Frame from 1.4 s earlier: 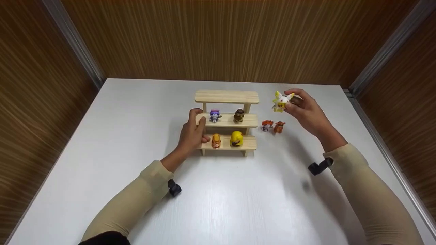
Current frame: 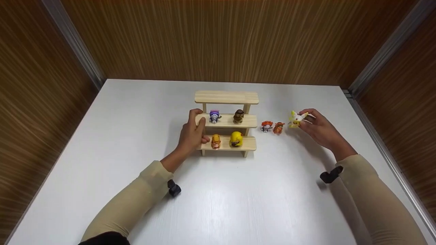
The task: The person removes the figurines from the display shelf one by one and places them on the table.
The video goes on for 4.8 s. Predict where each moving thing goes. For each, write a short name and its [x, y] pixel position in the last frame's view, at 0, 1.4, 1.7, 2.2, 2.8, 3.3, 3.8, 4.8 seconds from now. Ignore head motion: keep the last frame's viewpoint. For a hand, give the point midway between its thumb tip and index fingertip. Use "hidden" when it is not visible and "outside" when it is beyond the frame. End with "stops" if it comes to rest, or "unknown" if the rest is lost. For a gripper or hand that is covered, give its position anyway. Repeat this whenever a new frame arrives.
right hand: [302, 117] [299, 123] [299, 122] [301, 120] [305, 114] [305, 107] [299, 105] [277, 109]

